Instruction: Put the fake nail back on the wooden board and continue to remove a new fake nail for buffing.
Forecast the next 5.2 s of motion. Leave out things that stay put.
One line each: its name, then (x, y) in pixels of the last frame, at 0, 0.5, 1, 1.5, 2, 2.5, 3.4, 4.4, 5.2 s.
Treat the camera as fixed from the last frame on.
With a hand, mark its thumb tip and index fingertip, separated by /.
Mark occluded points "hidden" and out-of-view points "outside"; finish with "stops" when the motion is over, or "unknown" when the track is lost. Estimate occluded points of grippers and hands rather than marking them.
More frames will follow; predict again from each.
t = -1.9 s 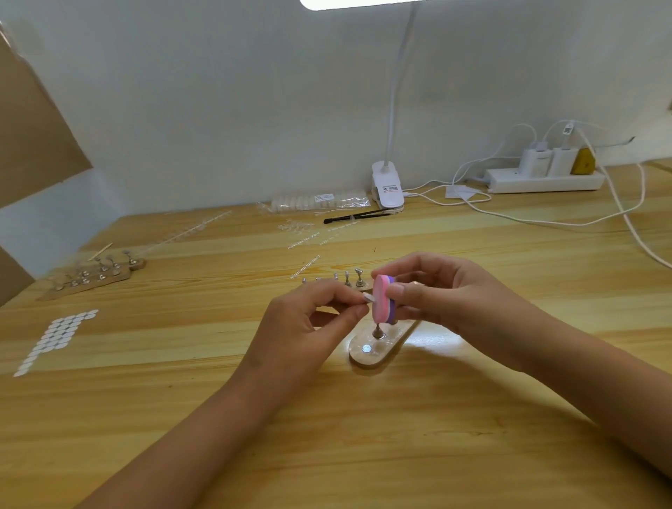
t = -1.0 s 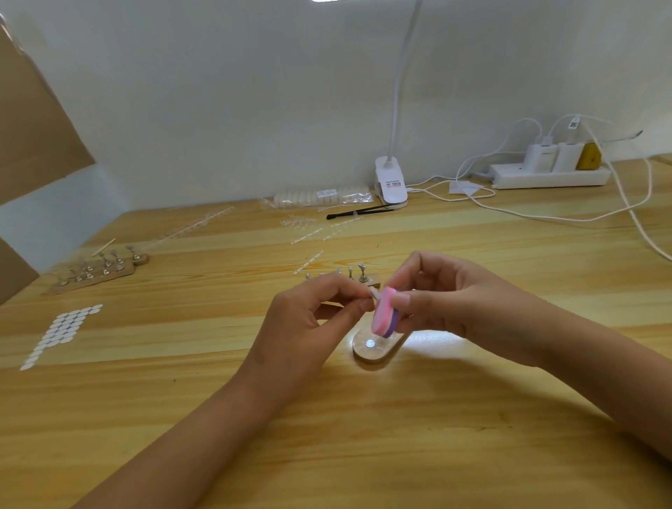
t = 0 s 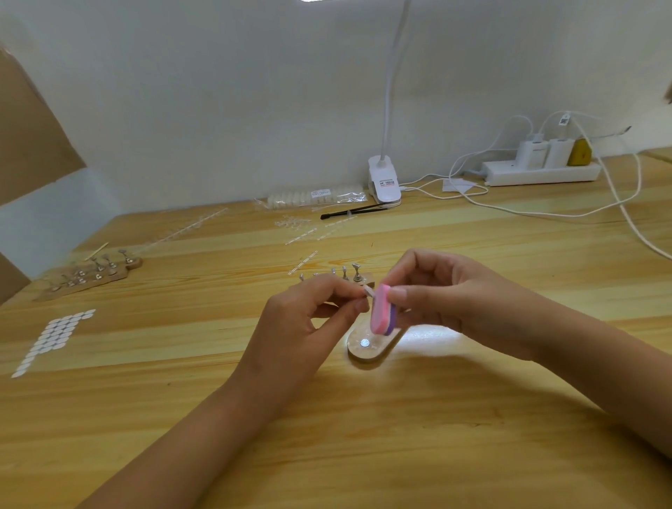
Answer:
metal stand with fake nail: (368, 293) (366, 299) (370, 302) (372, 303) (373, 304) (372, 303) (371, 303) (367, 307) (365, 305)
left hand: (362, 302)/(373, 292) (355, 305)/(364, 299) (358, 303)/(370, 291) (362, 308)/(375, 295) (362, 308)/(372, 295) (358, 306)/(368, 297) (362, 307)/(369, 301) (367, 311)/(365, 305) (362, 307)/(358, 305)

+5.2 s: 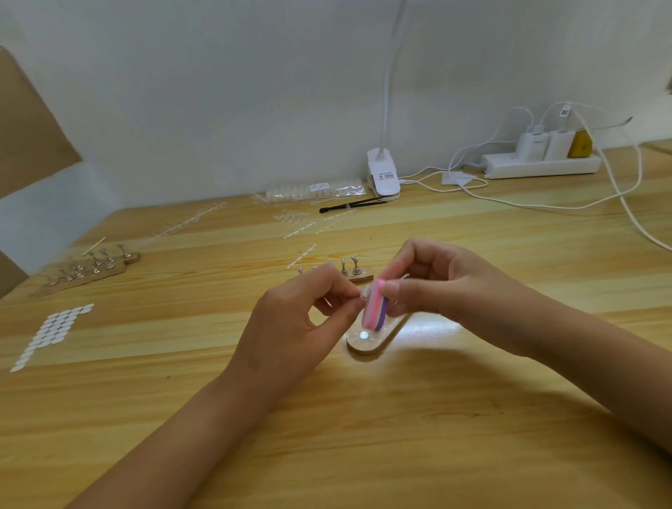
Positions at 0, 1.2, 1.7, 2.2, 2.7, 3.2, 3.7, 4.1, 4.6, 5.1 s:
pink and purple nail buffer: (375, 304) (395, 268) (399, 262) (403, 256) (407, 251) (393, 275) (384, 300) (377, 307) (361, 380) (359, 377)
metal stand with fake nail: (363, 296) (363, 320) (363, 327) stops
small metal nail stand: (374, 319) (374, 319) (374, 319) (376, 318) (365, 275) (370, 286) (365, 287) (365, 282) (357, 275) (329, 255)
translucent fake nail: hidden (375, 306) (375, 306) (377, 312) (363, 268) (371, 279) (367, 280) (367, 276) (358, 267) (329, 247)
left hand: (361, 299)/(356, 298) (364, 323)/(368, 314) (356, 319)/(364, 313) (384, 323)/(379, 315) (372, 286)/(373, 277) (376, 296)/(375, 291) (368, 293)/(366, 298) (370, 289)/(367, 288) (359, 281)/(359, 279) (329, 259)/(336, 249)
right hand: (381, 287)/(380, 281) (409, 254)/(392, 251) (413, 249)/(396, 246) (416, 241)/(399, 241) (421, 239)/(401, 233) (399, 260)/(383, 256) (388, 284)/(373, 282) (382, 292)/(376, 290) (393, 279)/(379, 274) (364, 391)/(347, 357)

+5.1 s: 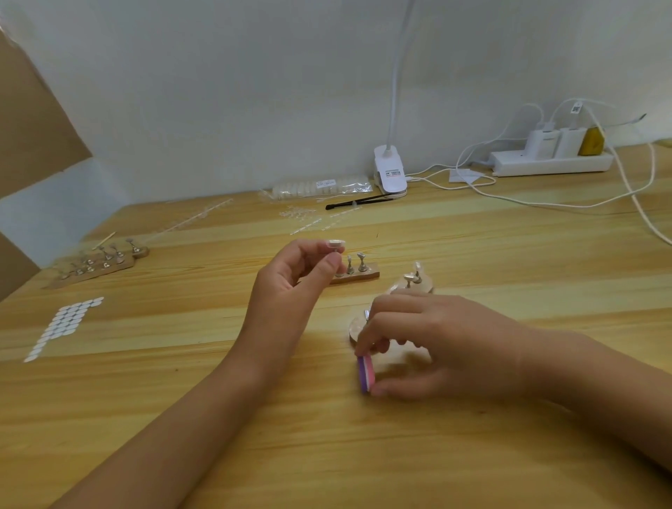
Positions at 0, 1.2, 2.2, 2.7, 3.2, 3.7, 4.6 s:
pink and purple nail buffer: (365, 373) (388, 266) (386, 275) (386, 280) (384, 278) (387, 266) (391, 281)
small metal nail stand: (336, 251) (368, 272) (369, 280) (369, 285) (365, 276) (379, 292) (374, 285)
translucent fake nail: (336, 244) (368, 265) (370, 273) (370, 277) (364, 269) (379, 285) (372, 278)
left hand: (336, 255)/(343, 245) (371, 275)/(369, 276) (376, 287)/(371, 287) (380, 293)/(373, 289) (372, 282)/(369, 285) (385, 298)/(378, 300) (378, 290)/(375, 294)
right hand: (370, 387)/(353, 353) (394, 290)/(377, 247) (394, 295)/(374, 253) (393, 300)/(372, 258) (396, 292)/(374, 255) (399, 285)/(379, 246) (398, 294)/(381, 258)

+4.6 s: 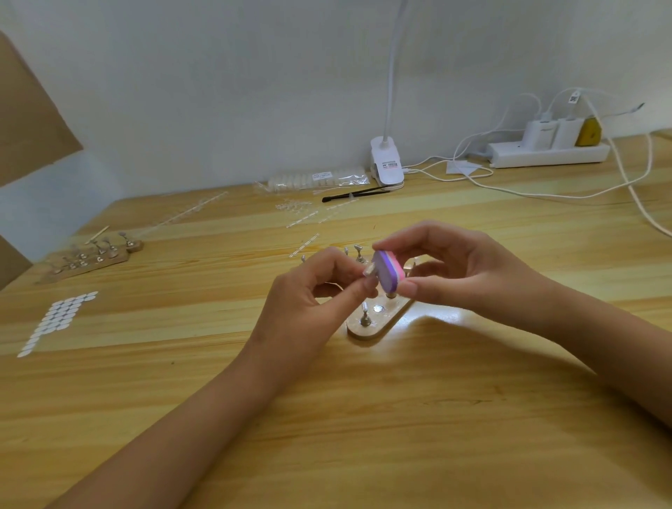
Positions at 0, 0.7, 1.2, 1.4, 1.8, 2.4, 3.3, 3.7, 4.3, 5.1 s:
pink and purple nail buffer: (388, 271) (387, 261) (386, 269) (385, 271) (393, 250) (387, 265) (396, 262) (408, 248) (389, 272) (408, 249)
left hand: (375, 280)/(372, 285) (382, 286)/(379, 288) (383, 285)/(375, 285) (382, 285)/(371, 286) (387, 286)/(386, 278) (369, 280)/(377, 274) (373, 281)/(382, 276) (379, 278)/(383, 269) (381, 279)/(391, 271) (375, 277)/(384, 273)
right hand: (395, 284)/(378, 248) (392, 281)/(381, 241) (392, 288)/(379, 246) (388, 287)/(377, 249) (402, 264)/(387, 233) (389, 279)/(380, 244) (385, 284)/(396, 244) (394, 265)/(411, 234) (376, 295)/(389, 246) (391, 269)/(406, 235)

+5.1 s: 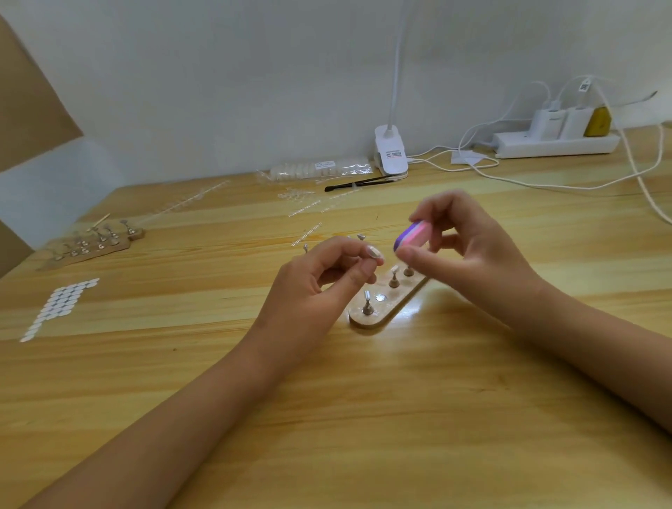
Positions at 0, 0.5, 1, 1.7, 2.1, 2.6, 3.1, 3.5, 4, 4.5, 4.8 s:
pink and purple nail buffer: (413, 237) (397, 263) (406, 241) (405, 239) (420, 224) (390, 254) (408, 228) (419, 223) (385, 261) (407, 237) (414, 229)
right hand: (395, 257)/(411, 223) (384, 286)/(393, 241) (386, 261)/(400, 225) (387, 257)/(400, 222) (403, 241)/(415, 207) (380, 278)/(383, 232) (393, 241)/(404, 209) (403, 236)/(412, 204) (375, 280)/(378, 236) (384, 259)/(401, 221) (392, 251)/(410, 212)

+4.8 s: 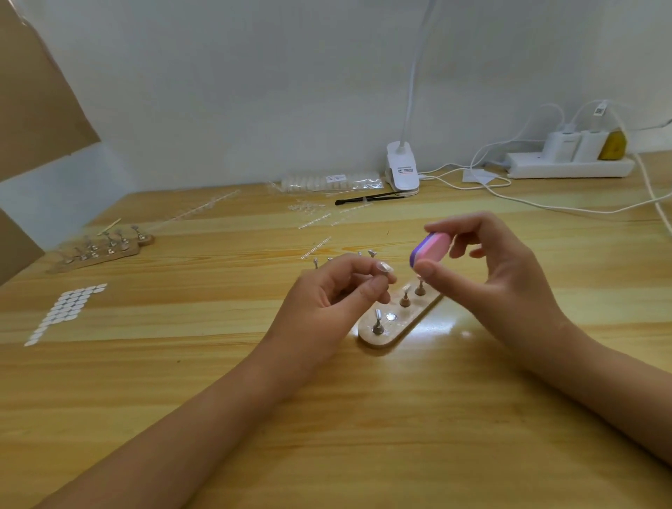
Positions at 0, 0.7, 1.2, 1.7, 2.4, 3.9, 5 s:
pink and purple nail buffer: (430, 250) (424, 256) (424, 248) (502, 199) hidden hidden hidden
small metal nail stand: (382, 274) (386, 277) (388, 275) (330, 228) (335, 233) (352, 246) (380, 274)
translucent fake nail: (385, 268) (389, 269) (391, 270) (415, 247) (413, 248) (391, 262) (384, 269)
left hand: (386, 283)/(395, 278) (392, 281)/(404, 276) (384, 275)/(398, 264) (333, 235)/(344, 228) (337, 239)/(344, 237) (355, 253)/(370, 251) (379, 279)/(390, 269)
right hand: (407, 272)/(426, 232) (403, 280)/(419, 235) (418, 268)/(422, 225) (500, 193)/(477, 179) (414, 251)/(407, 246) (403, 271)/(385, 251) (396, 274)/(382, 258)

